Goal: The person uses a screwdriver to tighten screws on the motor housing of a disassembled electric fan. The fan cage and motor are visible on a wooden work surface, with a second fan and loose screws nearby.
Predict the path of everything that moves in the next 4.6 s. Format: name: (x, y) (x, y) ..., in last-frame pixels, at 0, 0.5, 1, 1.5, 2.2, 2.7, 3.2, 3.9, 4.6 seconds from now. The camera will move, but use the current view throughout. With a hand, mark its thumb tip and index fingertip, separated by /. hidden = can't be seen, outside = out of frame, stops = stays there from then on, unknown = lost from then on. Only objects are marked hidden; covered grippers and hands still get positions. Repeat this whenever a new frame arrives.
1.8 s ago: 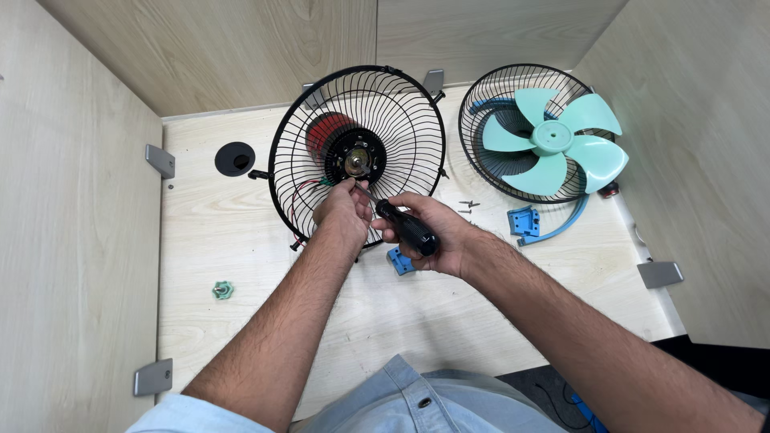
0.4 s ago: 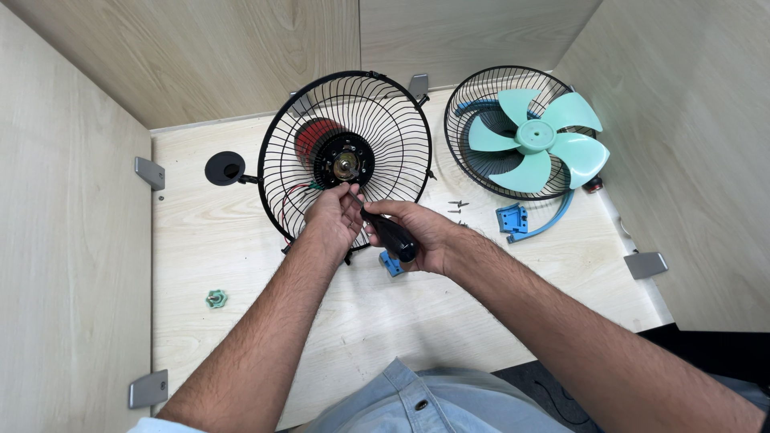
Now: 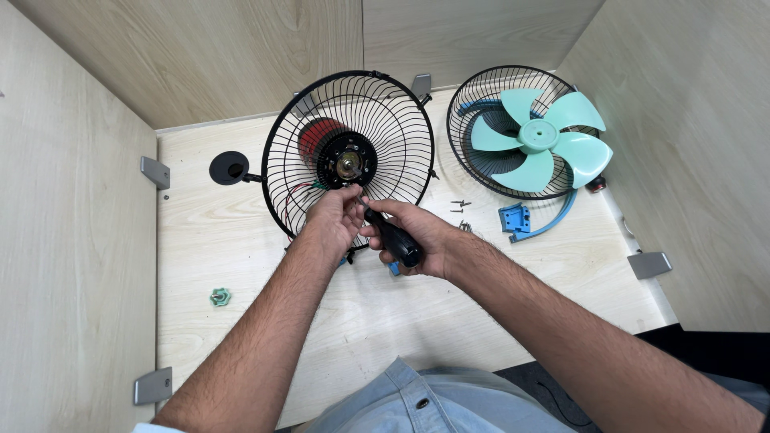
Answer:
black-handled screwdriver: (387, 232) (389, 231) (385, 230) (386, 229) (386, 227) (385, 228) (384, 227) (377, 220) (381, 221)

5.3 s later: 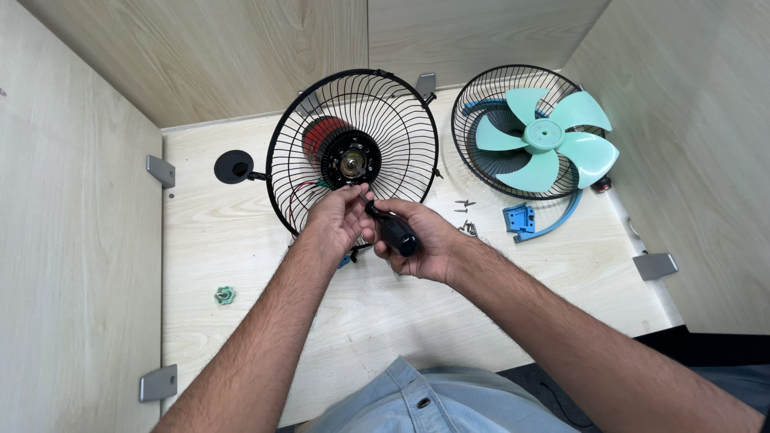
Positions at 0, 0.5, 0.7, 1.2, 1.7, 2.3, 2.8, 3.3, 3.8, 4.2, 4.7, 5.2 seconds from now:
black-handled screwdriver: (387, 224) (381, 231) (384, 232) (388, 228) (386, 232) (391, 240) (395, 240) (390, 235) (396, 232) (396, 231) (398, 233) (394, 223)
right hand: (377, 201)/(371, 225) (377, 208)/(364, 236) (374, 207)/(372, 232) (377, 204)/(378, 228) (372, 209)/(373, 231) (370, 220)/(373, 238) (376, 218)/(377, 233) (378, 213)/(375, 230) (379, 207)/(376, 230) (386, 205)/(373, 233) (380, 206)/(382, 232) (381, 201)/(380, 226)

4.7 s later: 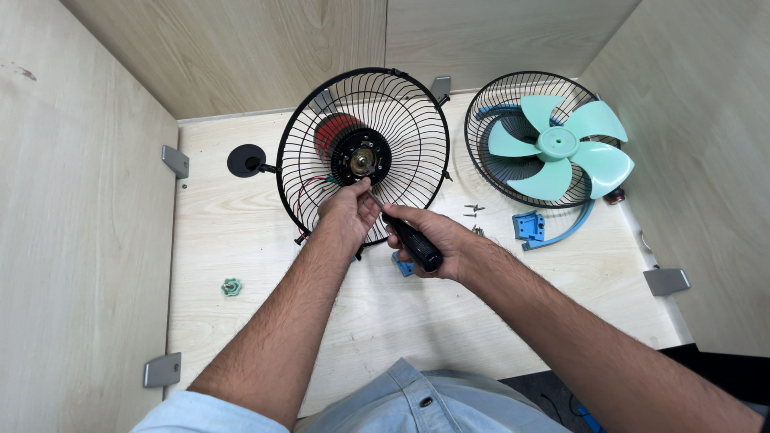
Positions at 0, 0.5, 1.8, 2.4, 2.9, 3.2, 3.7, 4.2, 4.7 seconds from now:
left hand: (365, 180)/(366, 188) (357, 183)/(361, 186) (358, 178)/(364, 182) (351, 181)/(360, 181) stops

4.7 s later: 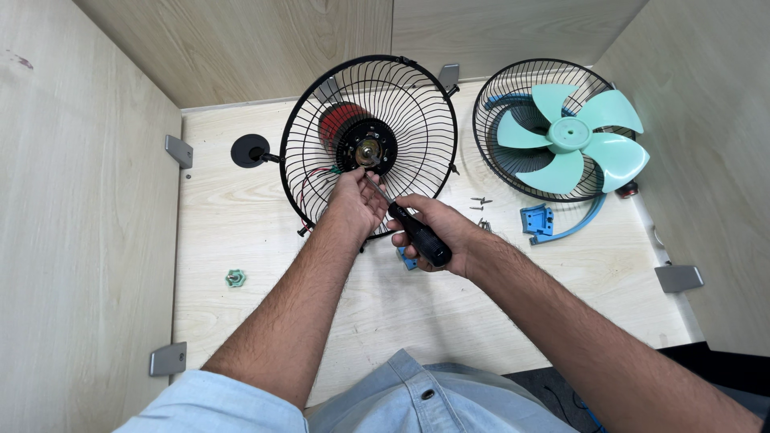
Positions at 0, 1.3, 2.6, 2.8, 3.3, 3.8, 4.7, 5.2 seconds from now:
left hand: (359, 169)/(373, 173) (367, 169)/(373, 176) (374, 175)/(373, 181) stops

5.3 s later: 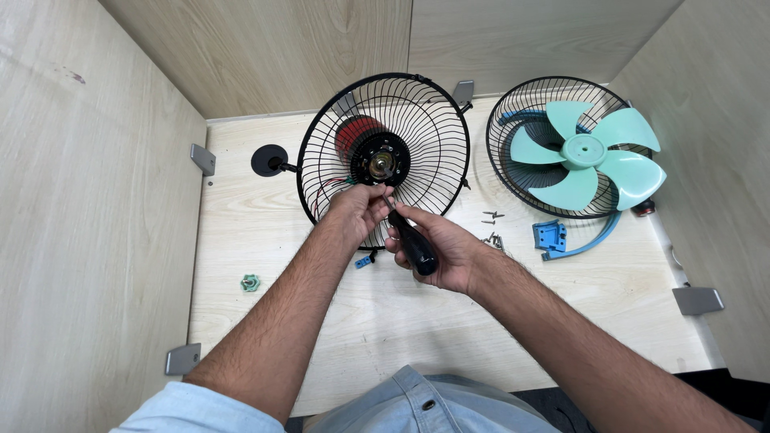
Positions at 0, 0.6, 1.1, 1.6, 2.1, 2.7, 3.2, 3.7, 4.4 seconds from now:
right hand: (397, 203)/(393, 235) (403, 209)/(393, 236) (411, 210)/(399, 235) (400, 217)/(399, 238) (409, 207)/(409, 230) (406, 207)/(407, 230) (403, 208)/(405, 229) (405, 213)/(389, 235) (401, 212)/(395, 236)

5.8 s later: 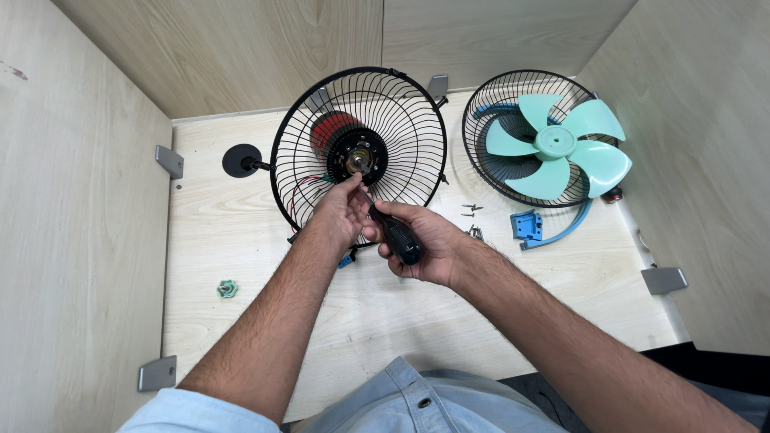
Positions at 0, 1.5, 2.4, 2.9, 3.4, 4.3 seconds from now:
black-handled screwdriver: (390, 226) (404, 239) stops
right hand: (380, 201)/(373, 221) (394, 214)/(384, 241) (391, 215)/(390, 233) (394, 221)/(395, 237) (388, 223)/(389, 238) (395, 214)/(386, 239)

